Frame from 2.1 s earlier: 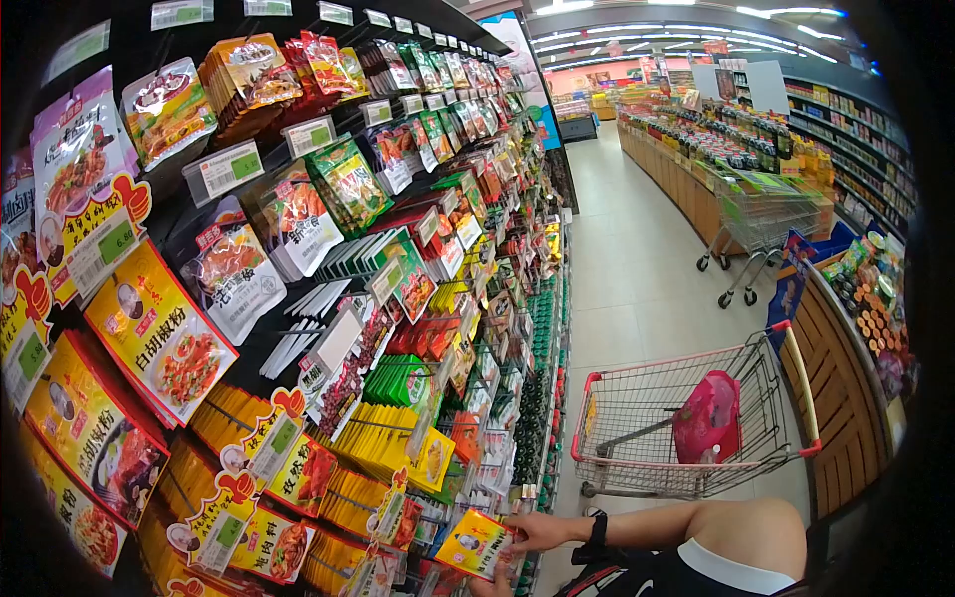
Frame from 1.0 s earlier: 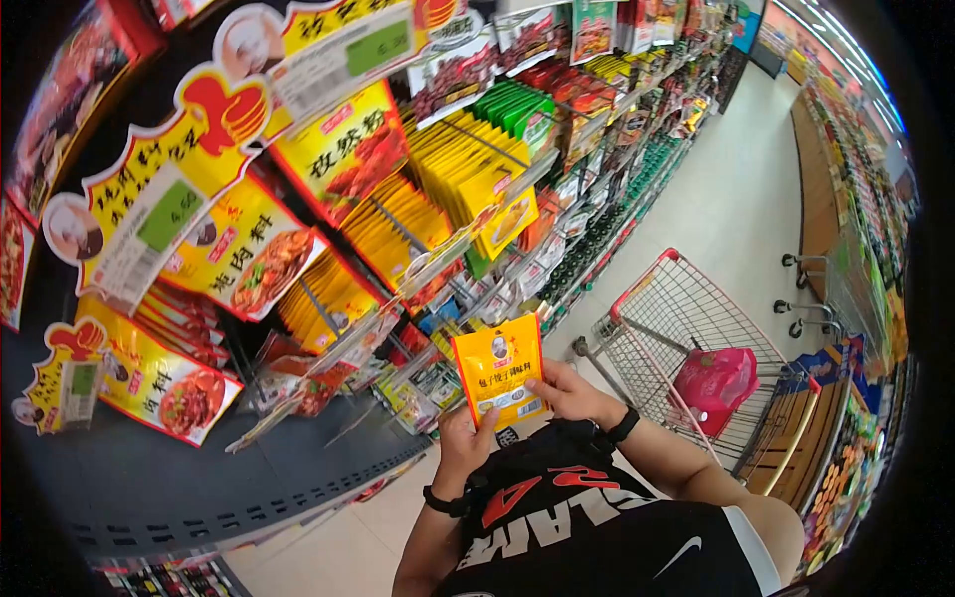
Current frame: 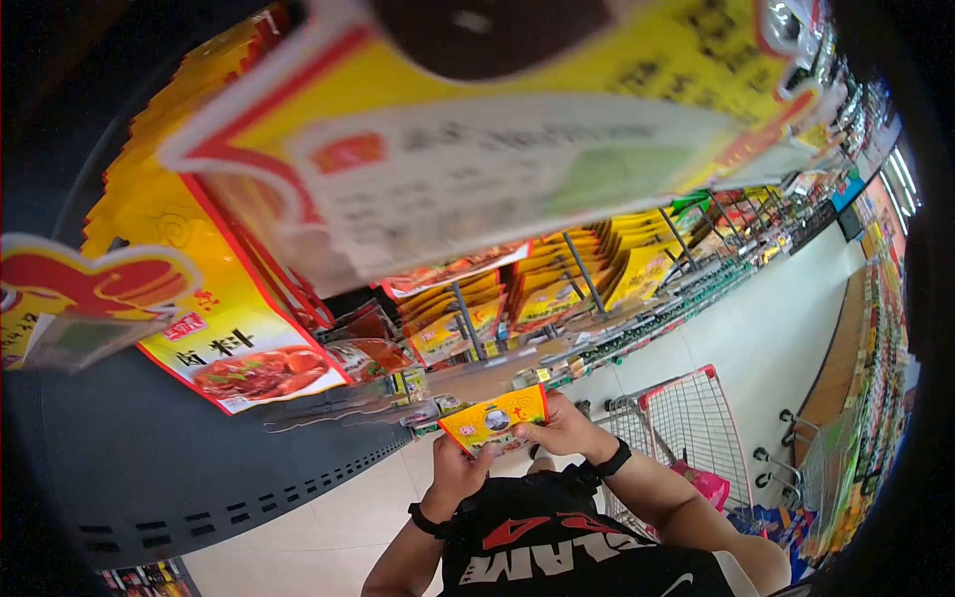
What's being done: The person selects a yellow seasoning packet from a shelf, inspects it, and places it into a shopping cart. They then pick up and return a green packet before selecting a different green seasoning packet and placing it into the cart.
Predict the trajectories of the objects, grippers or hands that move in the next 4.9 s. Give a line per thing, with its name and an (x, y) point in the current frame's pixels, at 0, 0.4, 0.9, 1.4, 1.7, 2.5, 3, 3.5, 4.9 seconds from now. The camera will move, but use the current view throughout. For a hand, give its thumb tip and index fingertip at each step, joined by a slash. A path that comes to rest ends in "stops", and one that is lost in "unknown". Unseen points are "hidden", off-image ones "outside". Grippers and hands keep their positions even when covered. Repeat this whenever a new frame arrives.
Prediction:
yellow seasoning packet: (495, 421) (480, 377) (479, 366) (468, 366) (454, 371) (460, 337) stops
yellow seasoning packet: hidden hidden hidden hidden hidden hidden hidden (686, 382) (662, 403)
left hand: (495, 440)/(481, 419) (476, 405)/(474, 392) (472, 397)/(472, 386) (460, 396)/(469, 403) (457, 405)/(461, 402) (460, 378)/(452, 356) (547, 377)/(545, 369) (628, 365)/(627, 357) (621, 377)/(613, 391)
right hand: (514, 431)/(504, 422) (500, 387)/(488, 383) (503, 375)/(488, 367) (480, 344)/(471, 345) (474, 355)/(467, 347) (594, 439)/(589, 436) (666, 398)/(659, 392) (676, 394)/(680, 388) (660, 405)/(662, 407)

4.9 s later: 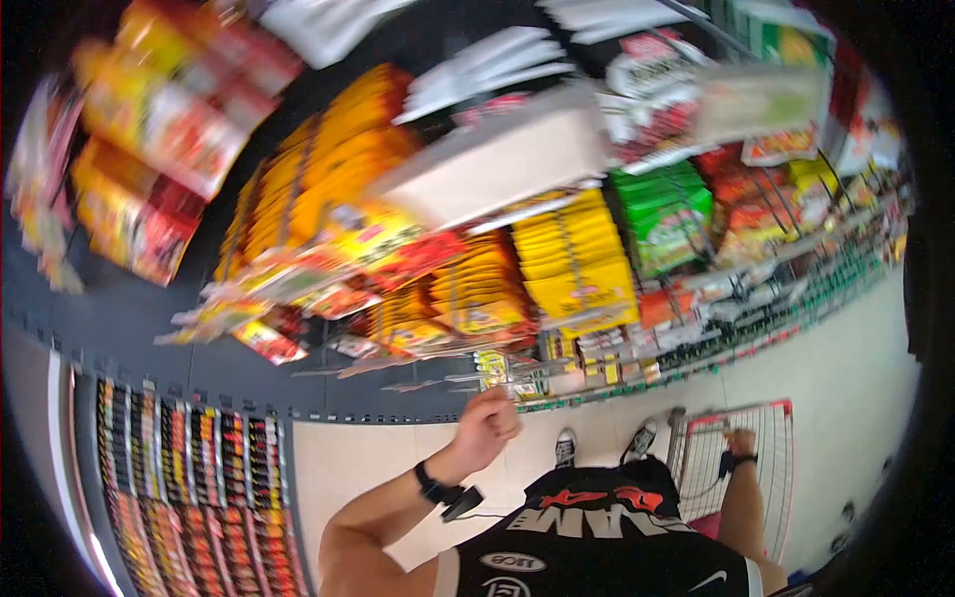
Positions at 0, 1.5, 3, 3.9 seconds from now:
yellow seasoning packet: (731, 433) (594, 437) (446, 419) (389, 365)
left hand: (503, 401)/(493, 410) (444, 420)/(441, 425) (461, 434)/(465, 422) (416, 386)/(423, 379)
right hand: (729, 434)/(730, 437) (614, 442)/(620, 441) (469, 437)/(473, 417) (418, 359)/(419, 348)

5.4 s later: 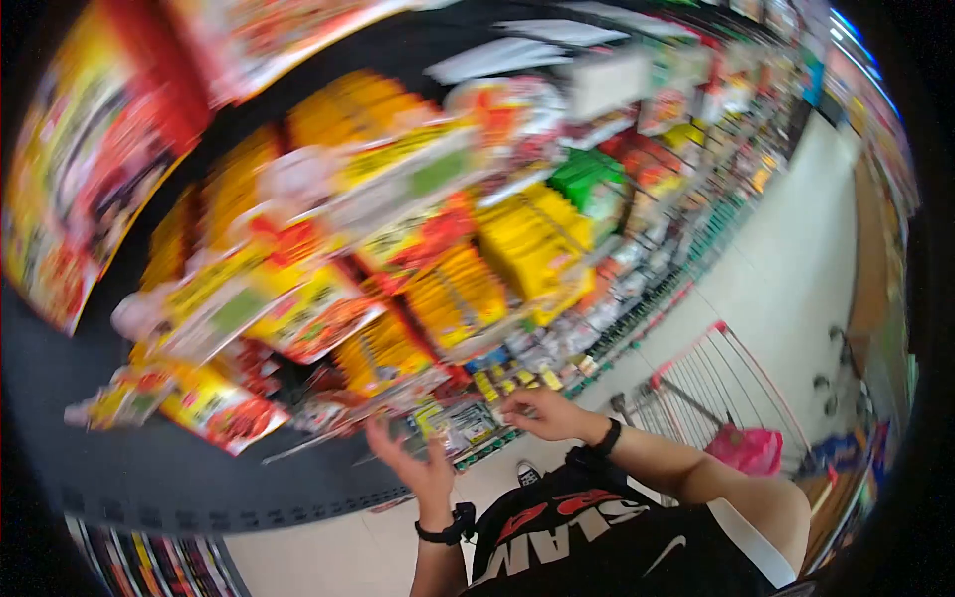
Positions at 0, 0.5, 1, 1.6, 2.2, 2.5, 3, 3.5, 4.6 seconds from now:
yellow seasoning packet: hidden hidden hidden (695, 347) (716, 375) (725, 339) (605, 402) (516, 412) (443, 403)
left hand: (431, 431)/(372, 423) (606, 413)/(604, 406) (686, 371)/(688, 365) (694, 361)/(694, 355) (677, 383)/(679, 376) (640, 419)/(643, 414) (595, 420)/(594, 397) (512, 445)/(510, 432) (426, 425)/(419, 397)
right hand: (510, 420)/(505, 412) (609, 384)/(606, 383) (691, 357)/(690, 358) (693, 352)/(702, 343) (704, 373)/(703, 379) (736, 367)/(726, 354) (643, 393)/(605, 398) (543, 403)/(526, 388) (452, 391)/(449, 377)

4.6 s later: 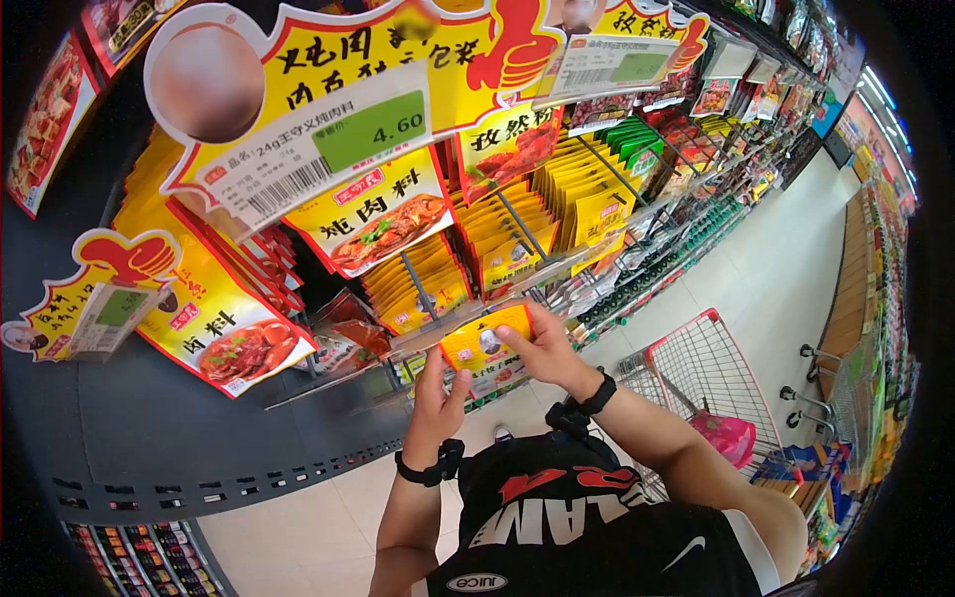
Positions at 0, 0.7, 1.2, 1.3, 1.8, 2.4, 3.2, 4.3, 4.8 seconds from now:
yellow seasoning packet: (486, 343) (444, 330) (433, 321) (432, 321) (428, 323) (431, 307) (423, 286) (437, 316) (437, 316)
shopping cart with red trim: (701, 400) (701, 400) (701, 400) (701, 400) (701, 400) (701, 400) (701, 400) (707, 430) (709, 426)
left hand: (466, 368)/(456, 336) (422, 354)/(418, 335) (410, 333)/(408, 319) (415, 337)/(403, 322) (483, 369)/(423, 340) (482, 326)/(430, 283) (483, 306)/(433, 259) (560, 434)/(557, 406) (615, 444)/(620, 430)
right hand: (499, 329)/(494, 315) (452, 313)/(450, 302) (438, 304)/(441, 300) (437, 304)/(441, 299) (440, 311)/(448, 286) (529, 374)/(530, 362) (582, 383)/(582, 382) (671, 447)/(681, 445) (673, 432)/(676, 438)

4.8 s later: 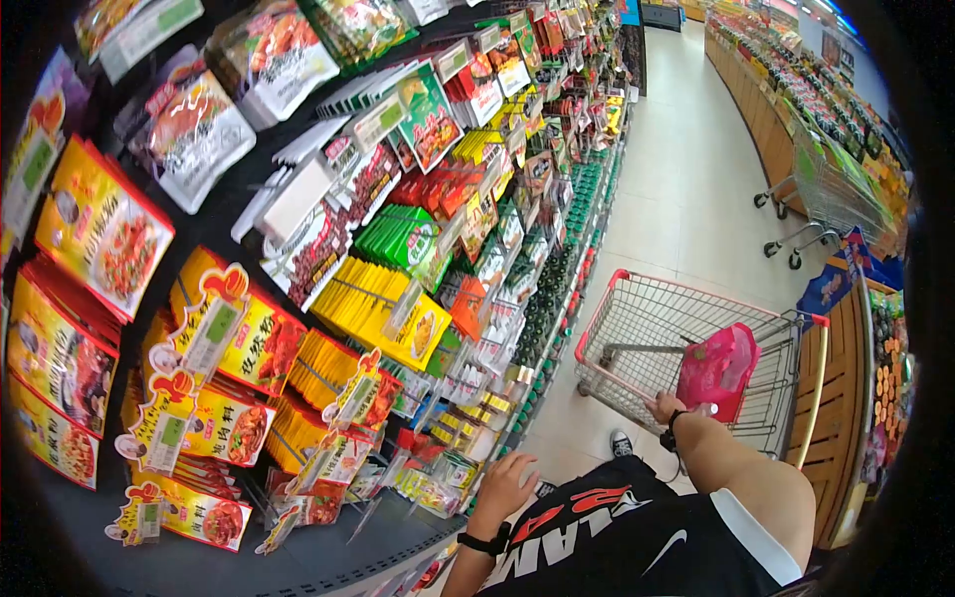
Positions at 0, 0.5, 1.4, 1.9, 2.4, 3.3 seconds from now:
shopping cart with red trim: (691, 363) (702, 347) (716, 288) (707, 264) (706, 250) (710, 226)
red and yellow seasoning packet: (476, 221) (476, 221) (476, 221) (476, 221) (468, 243) (497, 203)
left hand: (537, 473)/(534, 459) (635, 406)/(632, 395) (641, 344)/(635, 336) (588, 255)/(582, 243) (478, 241)/(442, 257) (512, 205)/(485, 229)
right hand: (647, 402)/(659, 401) (654, 382)/(664, 392) (680, 309)/(690, 318) (679, 295)/(688, 303) (679, 275)/(692, 286) (678, 238)/(686, 253)

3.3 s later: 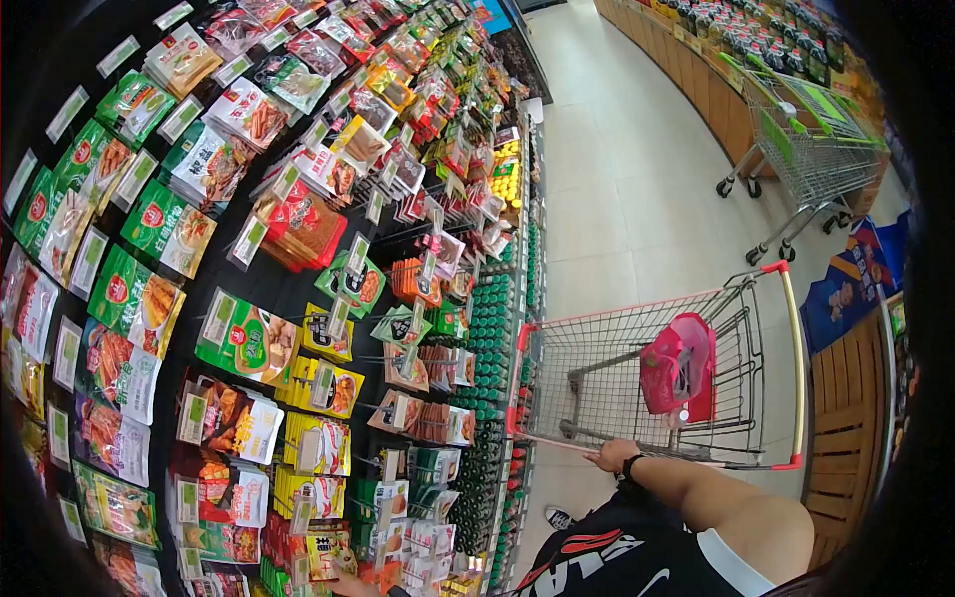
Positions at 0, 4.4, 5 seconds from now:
shopping cart with red trim: (649, 381) hidden (618, 376)

